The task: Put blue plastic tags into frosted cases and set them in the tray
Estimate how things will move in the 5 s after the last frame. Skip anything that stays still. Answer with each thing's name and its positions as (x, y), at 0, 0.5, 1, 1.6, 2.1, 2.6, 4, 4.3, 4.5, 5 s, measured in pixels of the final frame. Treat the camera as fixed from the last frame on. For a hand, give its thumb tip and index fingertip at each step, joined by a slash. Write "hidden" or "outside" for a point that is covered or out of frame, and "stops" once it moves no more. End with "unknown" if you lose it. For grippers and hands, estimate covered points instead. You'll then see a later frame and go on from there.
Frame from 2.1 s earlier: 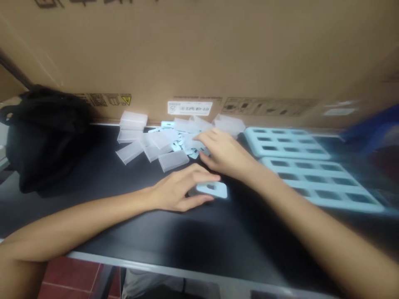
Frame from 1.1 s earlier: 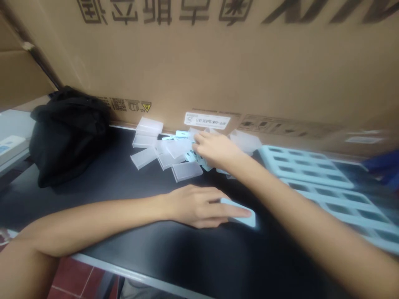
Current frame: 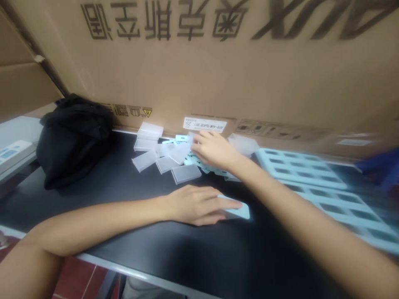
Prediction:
light blue slotted tag: (235, 208) (229, 194) (223, 185) (299, 138) (288, 141) hidden (294, 141) stops
frosted plastic case: hidden (223, 203) (222, 195) (293, 147) (283, 150) hidden (288, 149) stops
light blue plastic stick: hidden (249, 177) (231, 178) (311, 132) (297, 137) hidden (302, 134) stops
frosted plastic case: hidden hidden hidden (242, 174) (242, 174) (242, 174) (266, 214) (266, 204) (266, 197) (240, 207)
light blue slotted tag: hidden hidden hidden hidden hidden hidden (236, 195) (230, 207) (228, 215) (218, 209)
left hand: (223, 217)/(238, 204) (221, 209)/(224, 182) (216, 203)/(219, 179) (218, 213)/(218, 211) (216, 214)/(216, 212) (215, 203)/(214, 193) (221, 211)/(230, 201) (225, 224)/(220, 210) (222, 218)/(218, 210) (222, 218)/(218, 203)
right hand: (195, 149)/(197, 152) (257, 175)/(251, 179) (215, 194)/(217, 175) (276, 142)/(297, 132) (267, 146)/(293, 142) unknown

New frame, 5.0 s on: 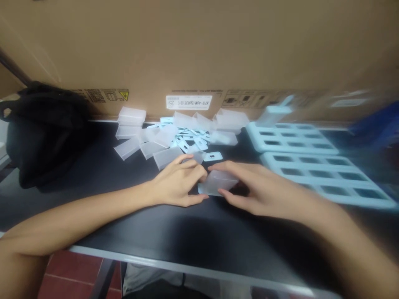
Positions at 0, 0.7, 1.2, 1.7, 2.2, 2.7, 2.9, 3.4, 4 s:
frosted plastic case: (221, 182) (229, 175) (224, 181) (219, 187) (215, 193) (211, 190) (210, 189) (208, 185) (313, 118)
light blue slotted tag: (203, 189) (200, 176) (206, 200) (216, 193) (219, 185) (217, 182) (216, 180) (214, 176) (332, 102)
light blue plastic stick: hidden hidden hidden hidden hidden hidden (221, 128) (218, 167) (360, 92)
left hand: (208, 197)/(203, 182) (204, 186)/(193, 173) (208, 212)/(206, 202) (207, 201)/(217, 192) (209, 197)/(222, 178) (207, 196)/(217, 167) (207, 195)/(214, 163) (206, 191)/(211, 163) (204, 180)/(201, 173)
right hand: (221, 190)/(209, 176) (230, 182)/(223, 175) (212, 148)/(206, 150) (194, 137)/(192, 136) (185, 134)/(181, 134) (197, 131)/(186, 121) (218, 138)/(213, 112) (216, 175)/(208, 150) (284, 119)/(310, 100)

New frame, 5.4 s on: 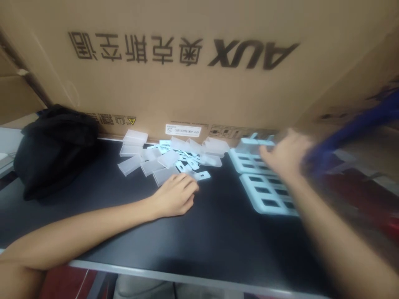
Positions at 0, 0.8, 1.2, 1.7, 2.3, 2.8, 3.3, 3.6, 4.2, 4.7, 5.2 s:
frosted plastic case: (211, 160) (217, 167) (234, 176) (242, 173) (236, 193) (220, 207) (218, 208) (236, 181) (223, 190) (211, 205) (209, 206)
light blue slotted tag: (201, 176) (201, 176) (201, 176) (210, 178) (215, 216) (214, 216) (212, 215) (211, 215) (209, 212) (202, 211) (209, 214)
left hand: (192, 195)/(194, 192) (189, 197)/(193, 189) (190, 190)/(193, 185) (200, 193)/(205, 181) (205, 223)/(203, 213) (206, 224)/(202, 208) (207, 225)/(202, 208) (204, 222)/(202, 209) (203, 218)/(202, 207) stops

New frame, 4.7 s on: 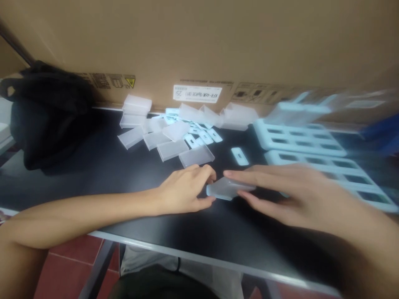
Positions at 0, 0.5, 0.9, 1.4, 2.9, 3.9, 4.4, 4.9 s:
frosted plastic case: (228, 188) (225, 190) (226, 190) (231, 191) hidden (219, 179) (222, 160) (382, 100)
light blue slotted tag: (212, 191) (221, 196) (221, 196) (220, 196) (217, 193) (225, 168) (233, 149) outside
light blue plastic stick: hidden hidden hidden hidden (216, 122) (244, 165) (268, 136) outside
left hand: (212, 199)/(211, 184) (212, 198)/(211, 183) (212, 199)/(210, 183) (214, 201)/(214, 180) (215, 197)/(227, 184) (214, 181)/(215, 169) (207, 174)/(216, 153) (211, 196)/(231, 183)
right hand: (244, 188)/(219, 173) (244, 194)/(216, 182) (244, 194)/(214, 180) unknown

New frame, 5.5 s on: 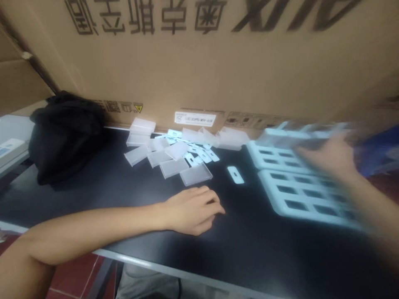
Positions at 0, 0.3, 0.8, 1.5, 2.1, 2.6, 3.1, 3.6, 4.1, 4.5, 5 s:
frosted plastic case: (195, 174) (195, 174) (198, 171) (207, 194) (207, 192) (209, 193) (210, 194) (207, 202) (207, 211) (208, 217) (206, 218)
light blue slotted tag: (236, 174) (236, 174) (236, 174) (240, 179) (221, 185) (223, 188) (226, 195) (217, 202) (216, 210) (218, 216) (216, 217)
left hand: (213, 218)/(221, 213) (213, 217)/(219, 214) (205, 202)/(212, 191) (206, 204)/(213, 183) (205, 200)/(213, 180) (207, 204)/(213, 179) (208, 204)/(215, 179) (225, 223)/(219, 182) (221, 228)/(219, 194) (225, 238)/(220, 198) (225, 239)/(218, 203)

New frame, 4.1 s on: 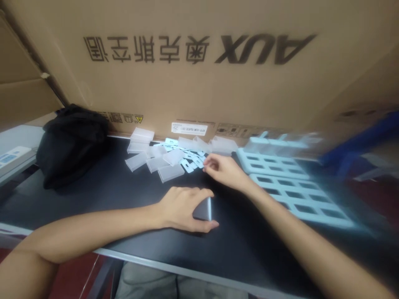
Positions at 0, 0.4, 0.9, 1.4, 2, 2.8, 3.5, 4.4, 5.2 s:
frosted plastic case: (201, 209) (204, 216) (203, 217) (196, 199) (195, 190) (214, 184) (199, 174) (313, 160) hidden
light blue slotted tag: (209, 208) (211, 214) (209, 216) (203, 197) (203, 187) (224, 175) (202, 166) (322, 152) hidden
light blue plastic stick: hidden hidden hidden (191, 152) (218, 173) (231, 170) (204, 160) (335, 147) hidden
left hand: (215, 225)/(212, 195) (218, 235)/(213, 199) (218, 236)/(212, 204) (209, 210)/(206, 191) (206, 201)/(203, 174) (206, 197)/(206, 183) (200, 185)/(197, 178) (203, 196)/(203, 194) (205, 197)/(202, 197)
right hand: (205, 167)/(204, 168) (194, 155)/(189, 152) (194, 156)/(191, 152) (200, 156)/(199, 152) (205, 177)/(215, 173) (224, 181)/(221, 175) (203, 182)/(205, 160) (293, 156)/(325, 149) unknown

